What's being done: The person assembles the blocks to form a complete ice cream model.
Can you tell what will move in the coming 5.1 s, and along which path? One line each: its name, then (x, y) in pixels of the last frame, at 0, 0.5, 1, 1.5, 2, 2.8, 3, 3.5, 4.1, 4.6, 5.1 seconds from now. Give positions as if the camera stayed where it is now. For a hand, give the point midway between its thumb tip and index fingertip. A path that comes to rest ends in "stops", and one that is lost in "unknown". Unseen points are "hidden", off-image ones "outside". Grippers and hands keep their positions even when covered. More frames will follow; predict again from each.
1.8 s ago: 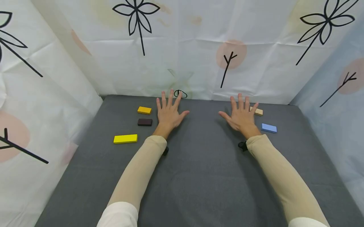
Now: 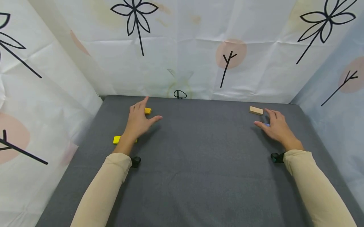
long yellow block: (118, 140) (118, 140) (118, 140) (118, 140) (127, 138) (130, 137) (132, 138) (136, 137) (144, 135) (150, 134) (157, 133)
light blue block: (267, 125) (267, 125) (267, 125) (269, 127) (268, 127) (267, 127) (266, 127) (264, 126) (259, 125) (255, 125) (250, 123)
left hand: (153, 106) (141, 113) (132, 127) (126, 133) (123, 136) (127, 138) (128, 137) (133, 137) (142, 135) (148, 134) (155, 133)
right hand: (261, 115) (268, 117) (271, 120) (273, 123) (271, 125) (270, 125) (269, 125) (266, 124) (261, 123) (256, 122) (252, 121)

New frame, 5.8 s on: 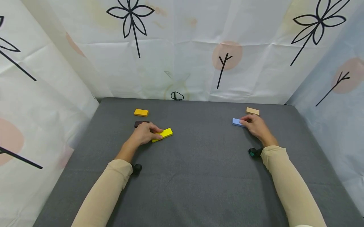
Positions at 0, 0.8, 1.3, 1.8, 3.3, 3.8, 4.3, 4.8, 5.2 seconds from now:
long yellow block: (162, 135) (172, 135) (175, 137) (178, 139) (195, 144) (200, 144) stops
light blue block: (239, 123) (232, 122) (227, 121) (222, 121) (208, 120) (204, 121) (201, 122) stops
left hand: (161, 135) (171, 136) (172, 137) (178, 138) (195, 142) (201, 143) (203, 143) (197, 130) (194, 121)
right hand: (240, 121) (233, 120) (228, 120) (223, 119) (209, 119) (205, 119) (202, 120) (203, 120) (206, 121)

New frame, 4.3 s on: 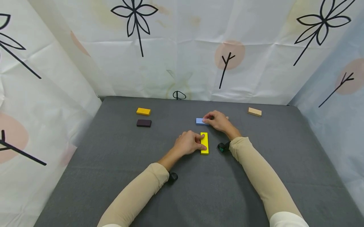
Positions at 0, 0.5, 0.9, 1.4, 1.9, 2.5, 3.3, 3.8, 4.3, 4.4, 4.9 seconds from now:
light blue block: (202, 122) (203, 122) (203, 121) (203, 121) (203, 122) (203, 124) (203, 128) stops
left hand: (205, 142) (199, 130) (196, 120) (197, 119) (197, 120) (197, 123) (197, 127) (197, 128) (198, 129) (198, 129) (197, 126)
right hand: (203, 120) (205, 119) (208, 121) (208, 121) (208, 121) (208, 124) (208, 129) stops

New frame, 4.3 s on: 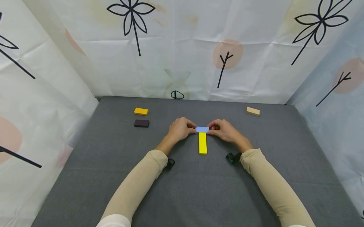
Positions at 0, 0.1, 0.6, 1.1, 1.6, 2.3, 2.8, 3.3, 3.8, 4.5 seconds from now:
left hand: (196, 129) (196, 129) (195, 126) (191, 124) (184, 118) (168, 114) (150, 113) (139, 114) (136, 120) (137, 122)
right hand: (207, 131) (207, 131) (207, 130) (202, 135) (200, 140) stops

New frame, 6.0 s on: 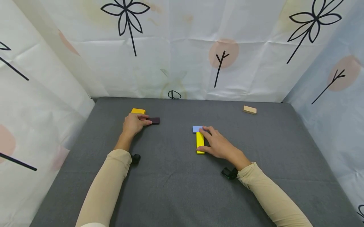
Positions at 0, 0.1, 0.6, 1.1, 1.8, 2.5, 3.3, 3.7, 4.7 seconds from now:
dark brown block: (153, 120) (154, 121) (163, 119) (171, 118) (180, 119) (187, 121) (192, 122) (195, 123) (199, 123)
left hand: (148, 119) (149, 119) (159, 117) (167, 116) (177, 118) (183, 118) (187, 121) (189, 121) (194, 122)

